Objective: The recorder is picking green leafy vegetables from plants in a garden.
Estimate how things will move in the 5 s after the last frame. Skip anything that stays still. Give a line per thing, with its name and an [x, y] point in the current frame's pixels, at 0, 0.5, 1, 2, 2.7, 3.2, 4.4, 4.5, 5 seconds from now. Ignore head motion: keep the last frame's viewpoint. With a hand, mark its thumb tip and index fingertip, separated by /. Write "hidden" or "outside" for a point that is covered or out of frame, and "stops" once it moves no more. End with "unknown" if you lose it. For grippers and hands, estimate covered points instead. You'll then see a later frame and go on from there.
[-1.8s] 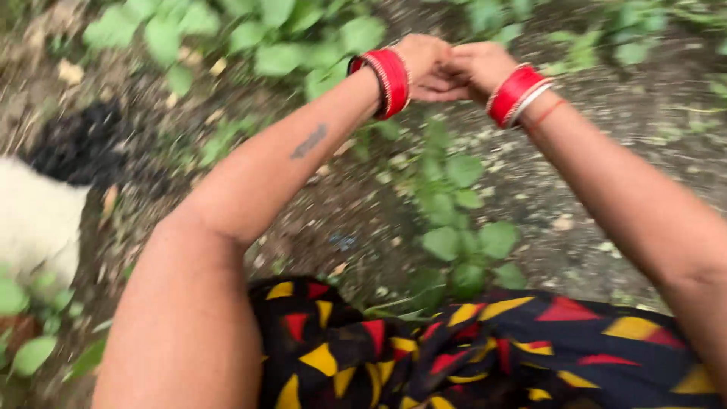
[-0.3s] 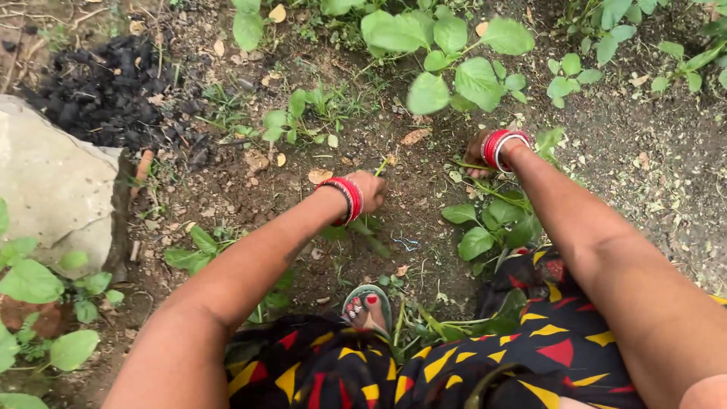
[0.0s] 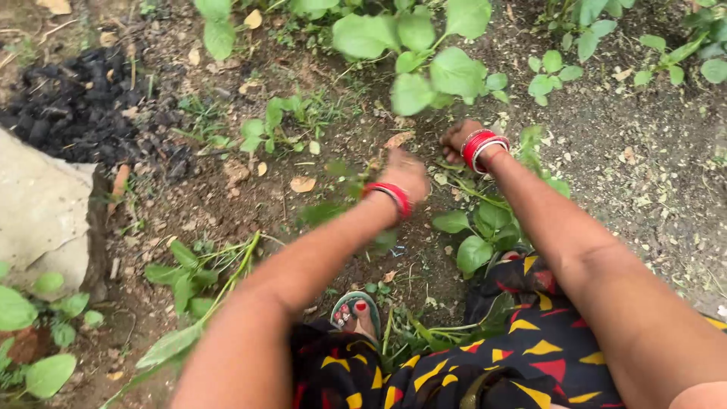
short leafy green stem: [346, 207] [387, 185] [387, 185] [369, 233] [373, 237] [348, 266] stops
long branching amaranth stalk: [429, 59] [429, 59] [429, 59] [429, 59] [441, 129] [366, 131] stops
left hand: [414, 194]/[414, 188] [515, 264]/[509, 258] [543, 254]/[540, 256] [363, 193]/[355, 182] [358, 191]/[350, 173] [347, 224]/[345, 202] [342, 226]/[340, 202] stops
right hand: [445, 140]/[441, 145] [430, 177]/[440, 180] [445, 164]/[460, 175] [369, 146]/[388, 147] [374, 84]/[371, 81] [322, 102]/[323, 90] [381, 66]/[379, 70] [378, 68]/[377, 70] [351, 75]/[353, 72]

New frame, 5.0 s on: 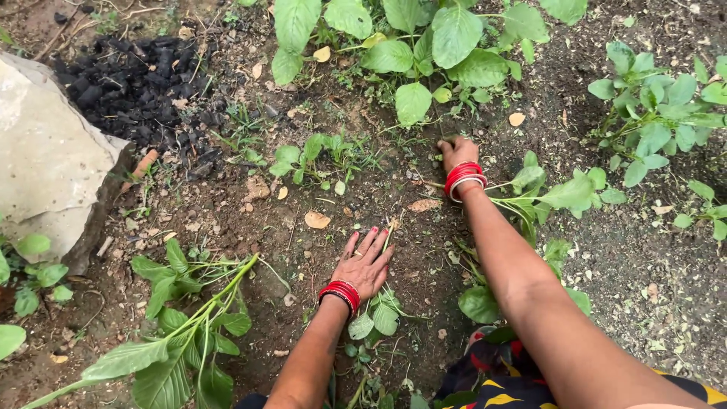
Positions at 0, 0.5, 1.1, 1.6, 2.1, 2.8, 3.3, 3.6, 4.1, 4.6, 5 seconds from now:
short leafy green stem: [381, 312] [381, 312] [381, 312] [388, 311] [390, 279] stops
left hand: [384, 269]/[391, 246] [384, 268]/[391, 244] [385, 268]/[391, 245] [396, 257]/[392, 228] [378, 246]/[363, 214] [378, 249]/[362, 215] stops
right hand: [442, 142]/[444, 140] [457, 155]/[456, 146] [454, 161]/[454, 156] [448, 151]/[445, 149] [430, 146]/[429, 146] [406, 153]/[405, 145] [420, 141]/[421, 132] [424, 137]/[424, 133] [396, 138]/[405, 128] [405, 129]/[406, 128] [401, 128]/[402, 126]

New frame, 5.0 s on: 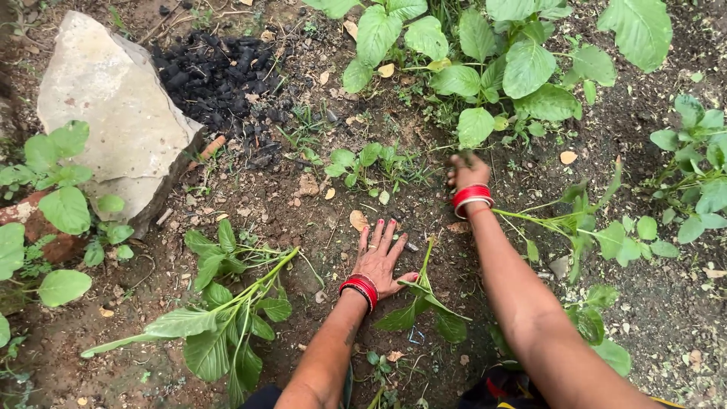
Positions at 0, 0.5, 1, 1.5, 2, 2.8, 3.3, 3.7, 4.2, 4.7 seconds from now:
broad-leaved amaranth stalk: [500, 102] [500, 102] [500, 102] [500, 102] [500, 102] [533, 111] [547, 137] stops
bunch of small weeds: [443, 114] [443, 114] [443, 114] [443, 114] [443, 114] [443, 114] [443, 108] [444, 101] [489, 106] [451, 89]
right hand: [451, 158]/[452, 156] [428, 159]/[430, 151] [458, 155]/[463, 152] [445, 146]/[451, 138] [462, 141]/[466, 137] [470, 128]/[470, 128] [440, 132]/[444, 126] [448, 127]/[450, 119] [471, 117]/[475, 121] [451, 112]/[453, 107]

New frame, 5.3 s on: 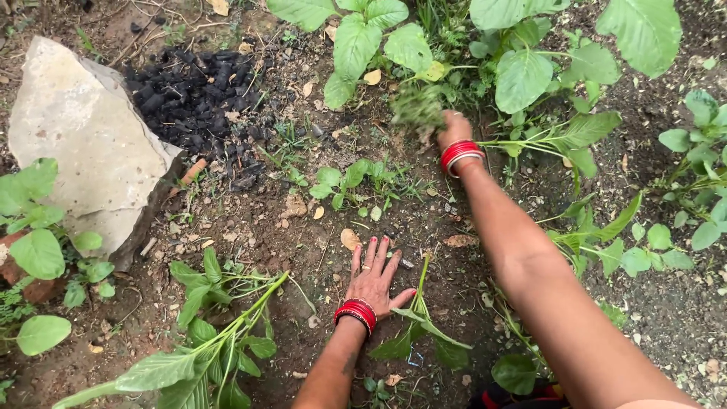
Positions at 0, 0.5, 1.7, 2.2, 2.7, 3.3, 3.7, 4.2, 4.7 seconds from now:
bunch of small weeds: [417, 109] [399, 184] [351, 227] [347, 229] [344, 227] stops
left hand: [413, 291]/[396, 249] [405, 245]/[375, 217] [363, 242]/[355, 260] [360, 242]/[353, 265] [358, 240]/[348, 267] [358, 238]/[348, 264] stops
right hand: [443, 129]/[438, 112] [403, 205]/[401, 194] [455, 174]/[456, 173] [451, 161]/[450, 166] [421, 175]/[419, 175] [402, 190]/[402, 192] [402, 184]/[403, 174] [408, 178]/[406, 176] [373, 193]/[384, 187]

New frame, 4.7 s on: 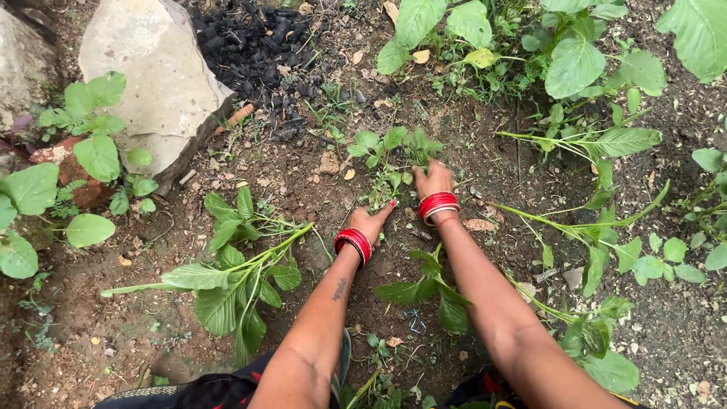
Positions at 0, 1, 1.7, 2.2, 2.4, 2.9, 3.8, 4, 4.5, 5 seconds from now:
bunch of small weeds: [384, 189] [382, 190] [346, 191] [330, 190] [342, 191] [349, 188] stops
small leafy seedling clump: [387, 147] [387, 147] [384, 150] [411, 151] [456, 150] [341, 158] [434, 158] [443, 156] [414, 169] [422, 161]
left hand: [393, 204]/[378, 224] [394, 206]/[380, 225] [367, 189]/[360, 211] [353, 190]/[345, 209] [360, 196]/[338, 209] [363, 200]/[340, 208] stops
right hand: [413, 168]/[424, 165] [407, 169]/[416, 157] [406, 170]/[406, 161] [397, 172]/[399, 161] [422, 157]/[421, 156] [381, 179]/[370, 165] [449, 186]/[448, 182] [440, 183]/[446, 184] [442, 196]/[441, 184] [434, 189]/[441, 189]

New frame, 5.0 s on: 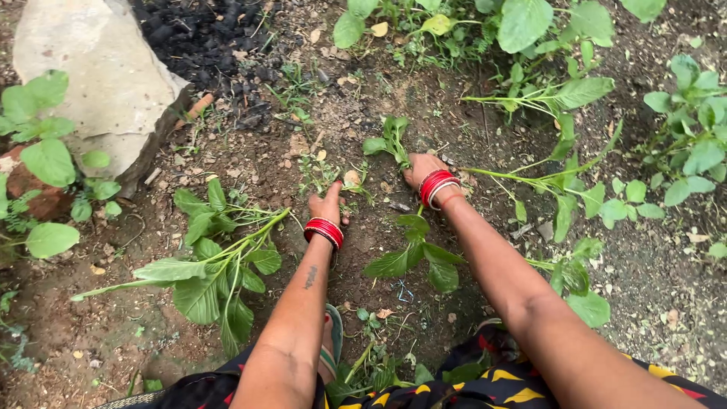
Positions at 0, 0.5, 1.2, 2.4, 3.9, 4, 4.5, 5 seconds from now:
bunch of small weeds: [319, 175] [383, 169] [409, 210] [441, 76] [330, 161] [321, 161] [345, 181] [347, 179]
small leafy seedling clump: [390, 141] [402, 137] [368, 135] [439, 63] [343, 149] [332, 150] [354, 172] [354, 171]
left hand: [338, 185]/[317, 194] [402, 191]/[398, 193] [422, 230]/[419, 231] [466, 74]/[448, 97] [361, 176]/[345, 179] [350, 174]/[327, 179] [354, 198]/[340, 206] [353, 196]/[333, 201]
right hand: [405, 168]/[411, 166] [409, 163]/[416, 168] [391, 165]/[390, 149] [459, 99]/[455, 96] [410, 124]/[405, 127] [393, 124]/[391, 120] [377, 127]/[377, 126] [374, 125]/[372, 125]

